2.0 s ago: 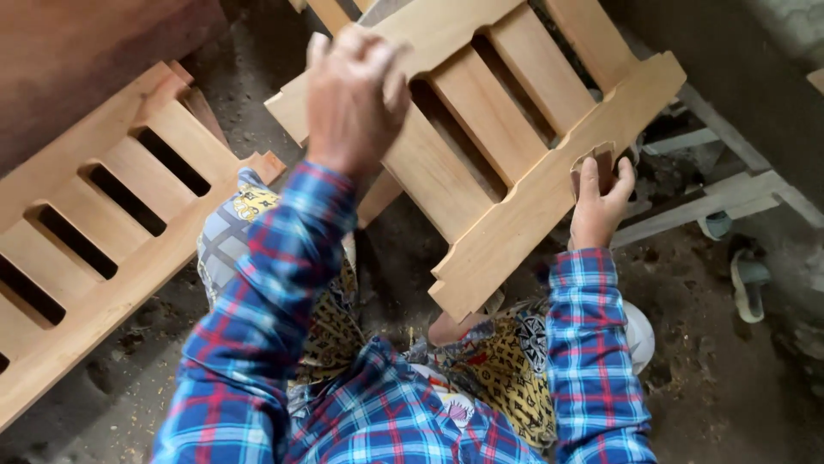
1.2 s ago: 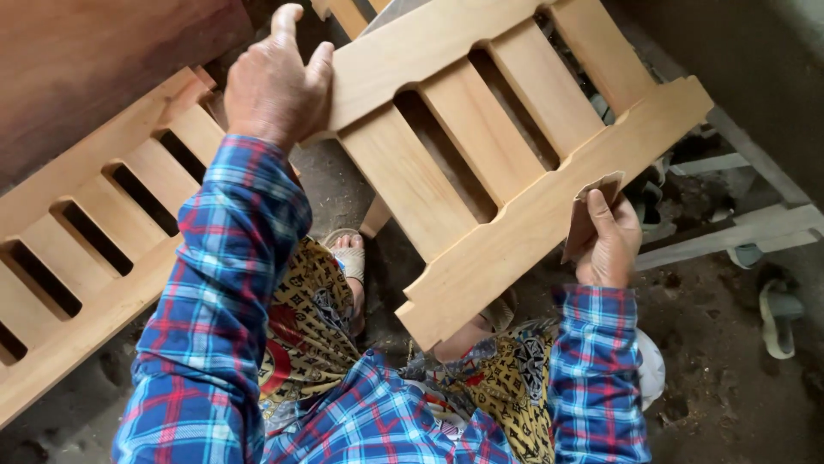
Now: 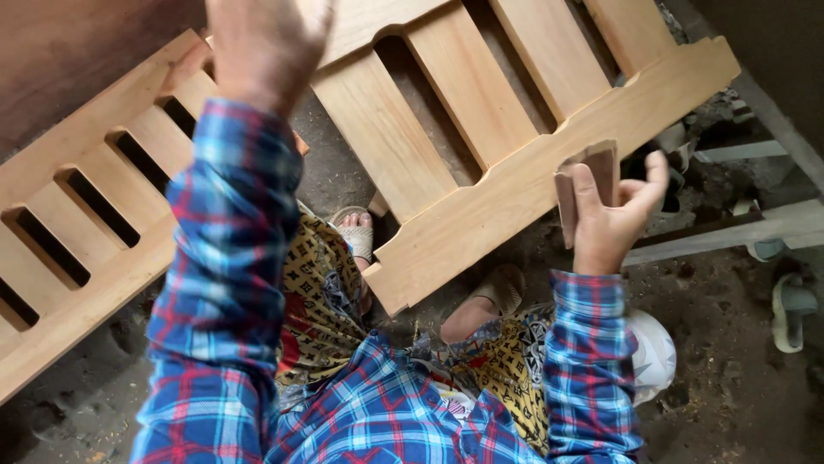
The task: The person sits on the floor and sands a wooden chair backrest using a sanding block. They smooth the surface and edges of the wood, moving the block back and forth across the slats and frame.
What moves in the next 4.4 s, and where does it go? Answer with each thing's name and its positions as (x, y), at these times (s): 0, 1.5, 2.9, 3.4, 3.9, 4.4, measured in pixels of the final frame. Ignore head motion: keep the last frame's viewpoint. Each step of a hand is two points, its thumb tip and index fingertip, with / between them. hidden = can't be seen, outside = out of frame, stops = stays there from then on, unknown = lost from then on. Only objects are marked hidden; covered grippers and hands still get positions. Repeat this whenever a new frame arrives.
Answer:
short slatted wooden chair backrest: (483, 84) (473, 88) (484, 72) (489, 57) (509, 83) (519, 108)
reddish-brown sandpaper piece: (586, 187) (517, 175) (544, 162) (702, 42) (477, 216) (519, 276)
left hand: outside/(304, 16) (461, 268)/(467, 198) (460, 275)/(471, 212) (462, 265)/(474, 211) (455, 278)/(464, 213) (487, 286)/(456, 172)
right hand: (580, 167)/(656, 153) (514, 193)/(517, 165) (526, 190)/(542, 156) (681, 60)/(678, 44) (451, 264)/(458, 229) (518, 290)/(527, 249)

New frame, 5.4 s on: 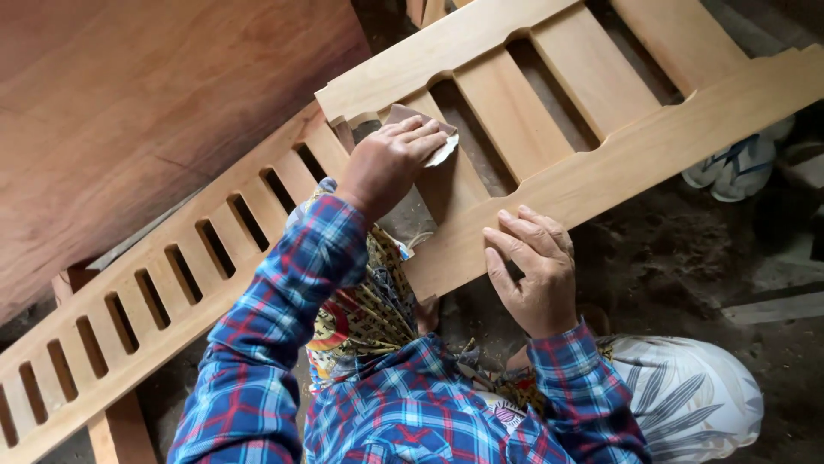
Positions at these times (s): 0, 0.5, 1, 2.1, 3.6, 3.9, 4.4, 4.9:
short slatted wooden chair backrest: (547, 110) (553, 117) (562, 122) (558, 129) (565, 122) (568, 123) (554, 111) (550, 103)
reddish-brown sandpaper piece: (424, 134) (451, 154) (460, 173) (510, 245) (595, 181) (475, 258) (494, 281) (529, 296)
left hand: (430, 151)/(446, 141) (446, 157)/(463, 156) (455, 168)/(467, 164) (513, 270)/(536, 251) (621, 217)/(618, 201) (479, 290)/(507, 266) (493, 317)/(517, 288) (544, 348)/(558, 309)
right hand: (486, 248)/(486, 230) (487, 251)/(490, 236) (494, 252)/(498, 243) (575, 213)/(567, 211) (677, 226)/(660, 183) (630, 210)/(663, 184) (597, 220)/(642, 214) (585, 224)/(637, 205)

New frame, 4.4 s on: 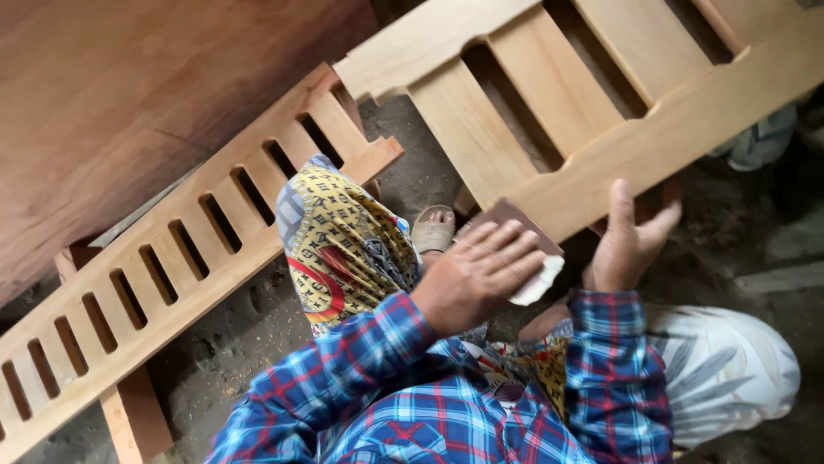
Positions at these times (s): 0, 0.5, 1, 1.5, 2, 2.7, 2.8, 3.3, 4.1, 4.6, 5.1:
short slatted wooden chair backrest: (582, 67) (577, 59) (587, 67) (593, 60) (585, 50) (595, 49) (597, 48) (601, 53) (598, 50) (596, 55) (508, 59)
reddish-brown sandpaper piece: (515, 250) (554, 264) (405, 164) (435, 206) (470, 49) (460, 121) (477, 60) (467, 155) outside (498, 197) (499, 181)
left hand: (514, 287)/(539, 257) (570, 316)/(584, 276) (418, 193)/(430, 159) (451, 236)/(463, 211) (487, 70)/(489, 71) (445, 124)/(476, 118) (450, 70)/(494, 58) (458, 161)/(484, 145) (516, 7)/outside (506, 235)/(518, 211) (477, 188)/(478, 182)
right hand: (622, 186)/(670, 179) (609, 191)/(664, 170) (665, 187)/(703, 163) (656, 137)/(740, 90) (653, 142)/(694, 95) (658, 147)/(701, 92) (660, 147)/(703, 92) (666, 148)/(708, 96) (665, 147)/(715, 101) (654, 144)/(700, 100) (507, 194)/(525, 156)

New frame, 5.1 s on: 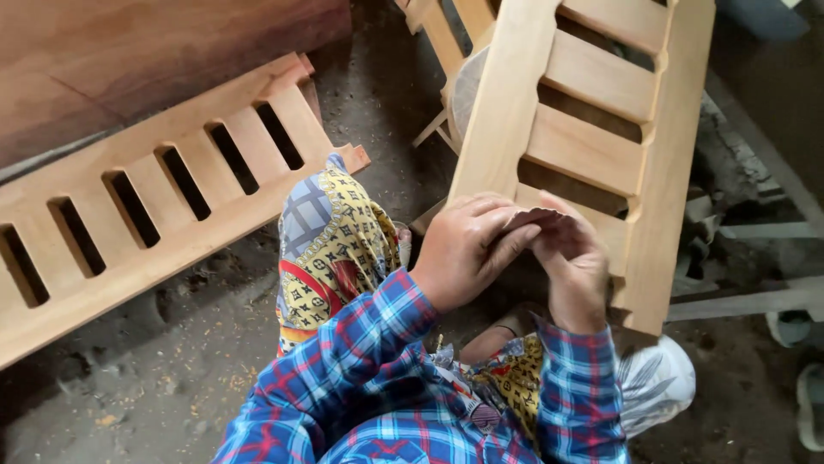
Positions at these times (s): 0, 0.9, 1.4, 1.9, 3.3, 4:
short slatted wooden chair backrest: (590, 122) (549, 62) (529, 46) (524, 57) (524, 53) (511, 56)
reddish-brown sandpaper piece: (538, 223) (492, 111) (489, 88) outside (486, 26) (463, 130)
left hand: (535, 231)/(530, 224) (483, 267)/(485, 258) (470, 235)/(485, 238) (470, 230)/(483, 234) (470, 227)/(482, 230) (460, 221)/(475, 227)
right hand: (534, 234)/(551, 202) (493, 132)/(486, 110) (487, 108)/(480, 86) (508, 15)/(502, 10) (489, 39)/(482, 39) (467, 143)/(458, 129)

